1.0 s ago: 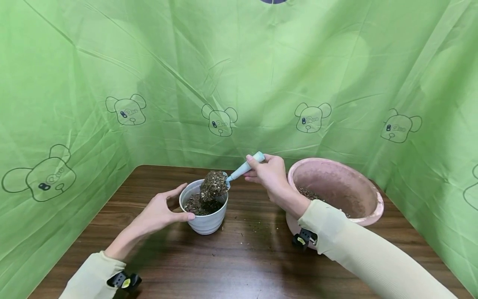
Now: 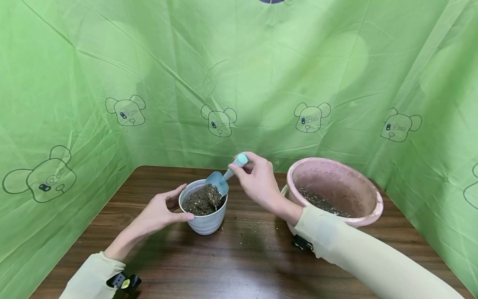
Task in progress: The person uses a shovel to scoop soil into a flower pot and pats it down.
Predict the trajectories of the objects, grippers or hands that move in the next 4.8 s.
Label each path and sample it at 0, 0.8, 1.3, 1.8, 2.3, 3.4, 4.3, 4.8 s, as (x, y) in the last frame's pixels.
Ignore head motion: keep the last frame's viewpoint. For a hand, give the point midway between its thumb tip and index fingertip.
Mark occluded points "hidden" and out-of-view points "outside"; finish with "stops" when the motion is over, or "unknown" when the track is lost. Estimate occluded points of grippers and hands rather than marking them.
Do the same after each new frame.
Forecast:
light blue plastic shovel: (226, 175) (224, 180) (291, 153) (339, 161) (325, 180) (339, 175) (336, 189) (338, 191)
left hand: (187, 201) (186, 201) (185, 192) (228, 179) (281, 194) (304, 191) stops
right hand: (229, 165) (227, 179) (307, 143) (359, 149) (334, 167) (345, 168) (341, 177) (346, 177)

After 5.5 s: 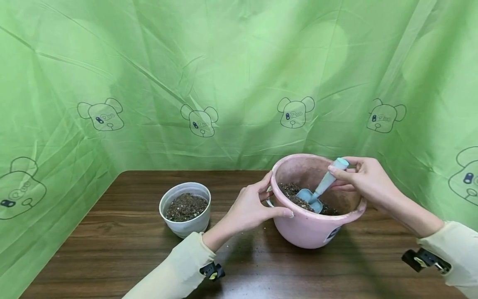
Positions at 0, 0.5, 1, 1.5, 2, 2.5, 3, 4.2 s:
light blue plastic shovel: (320, 188) (318, 187) (316, 186) (315, 185) (320, 181) (328, 176) (335, 174) (321, 159)
right hand: (330, 169) (329, 167) (328, 167) (326, 166) (338, 162) (350, 161) (361, 161) (350, 144)

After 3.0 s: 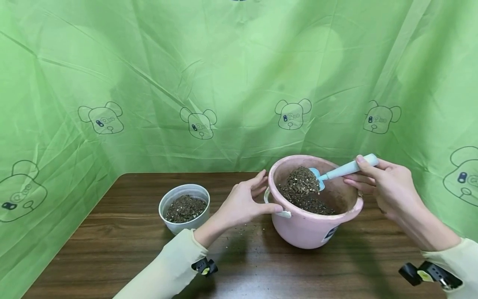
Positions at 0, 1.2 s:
light blue plastic shovel: (331, 174) (317, 160)
left hand: (273, 187) (248, 180)
right hand: (356, 161) (344, 145)

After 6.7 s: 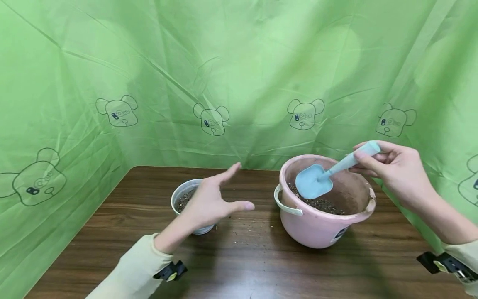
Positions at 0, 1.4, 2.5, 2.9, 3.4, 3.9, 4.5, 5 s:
light blue plastic shovel: (335, 169) (326, 186) (328, 187) (329, 188) (326, 187) (332, 182) (340, 175) (343, 169)
left hand: (245, 184) (292, 190) (290, 190) (290, 190) (290, 191) (290, 190) (284, 188) (279, 185)
right hand: (357, 154) (331, 173) (340, 169) (342, 170) (341, 168) (352, 166) (366, 163) (370, 157)

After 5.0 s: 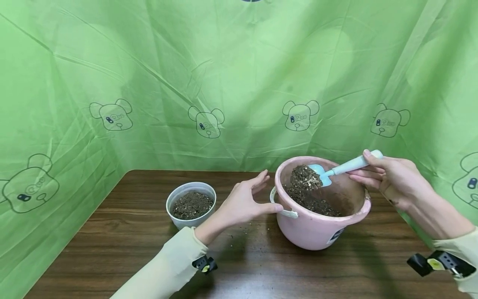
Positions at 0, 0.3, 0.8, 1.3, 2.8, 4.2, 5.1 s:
light blue plastic shovel: (337, 170) (332, 166) (313, 161) (279, 159) (219, 176) (204, 177) (205, 177)
left hand: (273, 187) (263, 185) (232, 180) (199, 179) (171, 203) stops
right hand: (364, 158) (360, 153) (340, 147) (303, 143) (234, 157) (205, 175) (217, 164)

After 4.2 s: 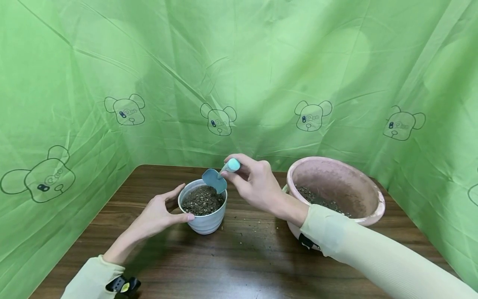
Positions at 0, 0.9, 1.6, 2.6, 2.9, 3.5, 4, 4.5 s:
light blue plastic shovel: (221, 174) (221, 174) (223, 186) (223, 192) (221, 191) (221, 184) (218, 187) (220, 183)
right hand: (222, 172) (233, 162) (239, 173) (237, 174) (234, 174) (236, 170) (229, 173) (229, 177)

